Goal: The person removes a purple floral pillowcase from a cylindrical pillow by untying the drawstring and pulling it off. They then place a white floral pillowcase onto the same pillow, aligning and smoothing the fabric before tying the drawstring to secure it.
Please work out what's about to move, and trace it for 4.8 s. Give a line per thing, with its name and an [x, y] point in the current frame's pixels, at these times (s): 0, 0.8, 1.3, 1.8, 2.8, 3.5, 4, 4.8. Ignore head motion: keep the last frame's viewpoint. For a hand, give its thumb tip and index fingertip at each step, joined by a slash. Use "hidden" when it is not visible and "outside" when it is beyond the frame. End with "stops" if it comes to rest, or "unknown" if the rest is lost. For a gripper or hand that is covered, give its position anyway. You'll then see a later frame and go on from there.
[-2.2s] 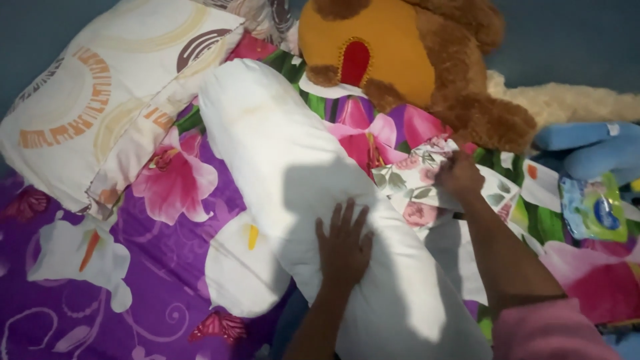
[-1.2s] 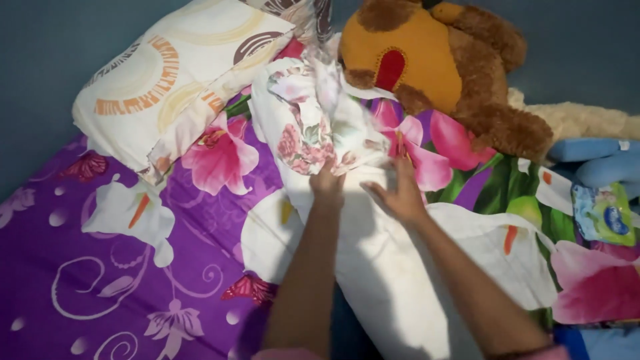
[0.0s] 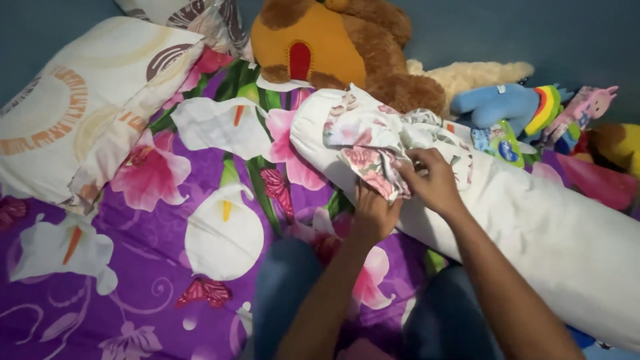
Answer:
white cylindrical bolster pillow: [500, 215] [500, 215] [500, 215] [500, 215] [410, 173] [418, 193] [396, 195] [411, 206]
white floral pillowcase: [385, 140] [237, 83] [240, 178] [224, 179] [212, 164] [251, 172] [262, 173] [272, 162]
left hand: [402, 194]/[395, 183] [215, 122]/[202, 114] [251, 219]/[232, 219] [242, 205]/[238, 197] [282, 126]/[284, 127] [291, 190]/[284, 183] [288, 197]/[279, 196] [280, 201]/[291, 194]
right hand: [397, 164]/[406, 153] [333, 83]/[330, 90] [313, 172]/[322, 153] [270, 194]/[257, 178] [315, 117]/[326, 122] [336, 139]/[327, 131] [335, 131]/[328, 134] [368, 107]/[361, 97]

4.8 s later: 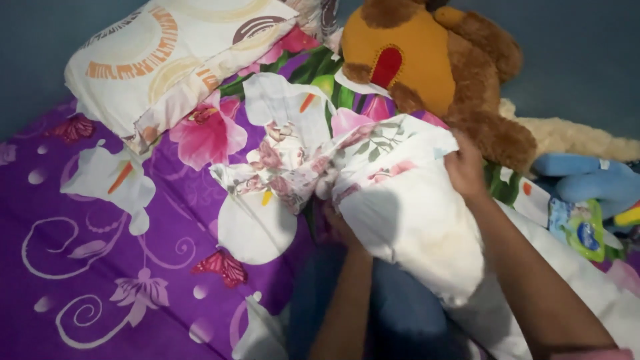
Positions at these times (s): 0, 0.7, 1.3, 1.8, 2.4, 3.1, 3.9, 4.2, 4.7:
white cylindrical bolster pillow: [460, 265] [468, 263] [469, 260] [456, 263] [456, 268] [449, 267] [464, 268] [502, 249] [496, 228]
white floral pillowcase: [325, 165] [327, 173] [327, 182] [328, 179] [344, 174] [270, 127] [274, 134] [276, 129] [278, 116]
left hand: [320, 206]/[332, 202] [377, 204]/[363, 191] [370, 233]/[369, 214] [351, 205]/[350, 203] [262, 135]/[240, 121] [387, 211]/[379, 197] [363, 212]/[354, 202] [369, 190]/[359, 176] [377, 164]/[378, 168]
right hand: [448, 143]/[444, 129] [435, 160]/[430, 154] [421, 176]/[435, 172] [424, 177]/[427, 167] [426, 194]/[440, 191] [429, 191]/[424, 171] [432, 182]/[433, 155] [424, 221]/[442, 179] [451, 151]/[456, 141]

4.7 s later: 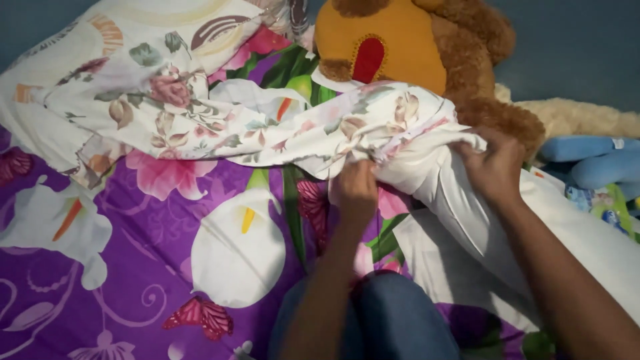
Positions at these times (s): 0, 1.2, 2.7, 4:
white cylindrical bolster pillow: [510, 225] [501, 278] [451, 267] [472, 250]
white floral pillowcase: [250, 125] [262, 146] [252, 127] [330, 101]
left hand: [371, 168]/[373, 173] [441, 196]/[440, 189] [379, 207]/[375, 209] [383, 215]/[366, 194]
right hand: [454, 144]/[459, 132] [431, 193]/[429, 198] [381, 187]/[384, 173] [462, 135]/[461, 107]

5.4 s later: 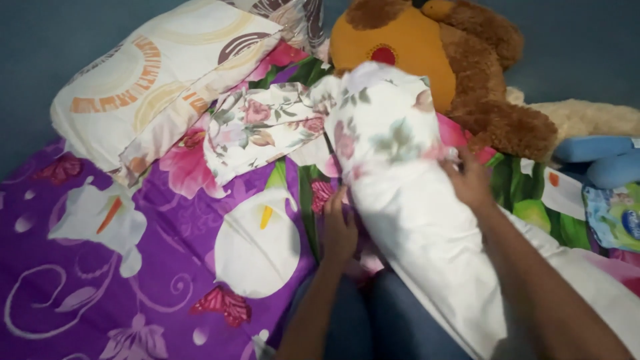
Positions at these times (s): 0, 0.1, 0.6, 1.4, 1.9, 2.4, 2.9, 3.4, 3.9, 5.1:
white cylindrical bolster pillow: [450, 250] [454, 248] [487, 249] [454, 242] [471, 189] [491, 182] [494, 187] [466, 216] [474, 211] [445, 215]
white floral pillowcase: [325, 120] [330, 119] [325, 133] [277, 148] [285, 119] [302, 119] [322, 138] [328, 118] [317, 117] [303, 112]
left hand: [350, 212]/[343, 188] [351, 198]/[344, 173] [403, 210]/[405, 208] [342, 187]/[335, 171] [337, 153]/[327, 150] [381, 146]/[385, 147] [381, 203]/[374, 198] [372, 152]/[370, 146] [387, 174]/[381, 168] [350, 189]/[338, 180]
right hand: [443, 164]/[449, 151] [448, 164]/[462, 142] [411, 200]/[417, 190] [371, 247]/[370, 193] [377, 178]/[375, 131] [403, 146]/[403, 126] [431, 120]/[436, 102] [469, 150]/[477, 152] [408, 209]/[397, 176] [456, 172]/[461, 152]

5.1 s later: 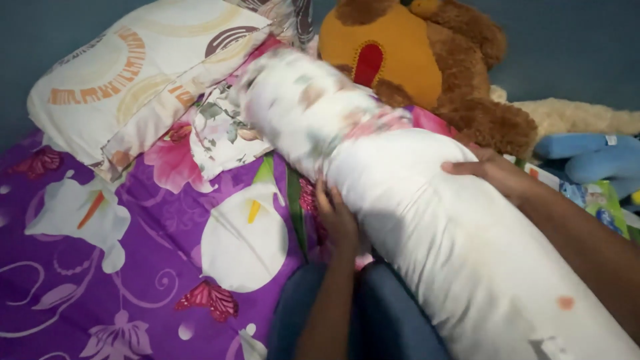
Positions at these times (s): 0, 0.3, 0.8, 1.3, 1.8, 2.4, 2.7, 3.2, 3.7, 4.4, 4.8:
white cylindrical bolster pillow: [430, 215] [439, 213] [456, 217] [464, 229] [458, 233] [470, 224] [433, 206] [427, 205] [359, 200] [376, 195] [368, 199]
white floral pillowcase: [290, 110] [316, 103] [324, 103] [335, 113] [336, 119] [338, 115] [346, 87] [329, 102] [343, 72] [346, 72] [346, 87]
left hand: [337, 188]/[325, 179] [373, 159]/[364, 147] [390, 139]/[387, 139] [419, 189]/[418, 182] [397, 220]/[374, 199] [373, 205]/[367, 189] [355, 143]/[351, 128] [447, 165]/[458, 149] [403, 147]/[403, 134] [360, 138]/[347, 130] [322, 180]/[302, 166]
right hand: [441, 172]/[446, 152] [439, 181]/[428, 150] [422, 184]/[413, 162] [444, 168]/[455, 149] [464, 180]/[467, 160] [425, 207]/[422, 191] [426, 145]/[432, 147] [429, 160]/[435, 150] [390, 169]/[411, 153] [368, 146]/[368, 138] [380, 170]/[380, 165]

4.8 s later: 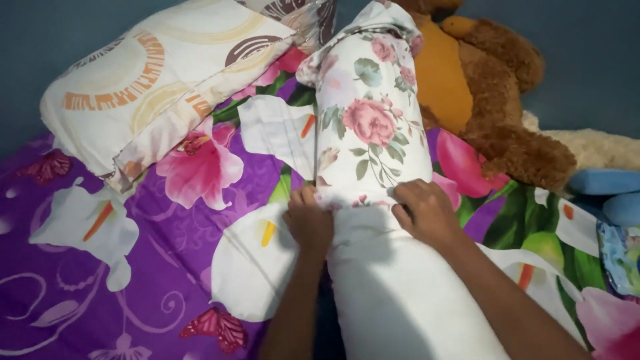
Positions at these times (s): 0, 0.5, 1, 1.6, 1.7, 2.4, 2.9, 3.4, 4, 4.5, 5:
white cylindrical bolster pillow: [385, 230] [337, 220] [353, 234] [427, 255] [440, 264] [448, 259] [362, 239] [368, 260] [359, 262] [470, 196] [463, 210]
white floral pillowcase: [368, 110] [305, 95] [299, 107] [363, 120] [360, 132] [390, 136] [363, 108] [362, 127] [337, 151] [344, 169] [355, 183]
left hand: [336, 205]/[316, 190] [327, 158]/[323, 129] [331, 182]/[315, 152] [397, 192]/[398, 195] [415, 211]/[414, 216] [374, 229]/[356, 213] [331, 171]/[325, 166] [355, 204]/[343, 182] [296, 244]/[299, 232] [449, 248]/[441, 216] [256, 205]/[283, 199]
right hand: [400, 201]/[401, 196] [401, 193]/[404, 189] [386, 164]/[384, 153] [442, 184]/[445, 170] [444, 184]/[444, 164] [473, 225]/[476, 214] [404, 204]/[409, 198] [381, 235]/[380, 218] [388, 234]/[392, 205] [478, 138]/[446, 121] [332, 237]/[320, 196]

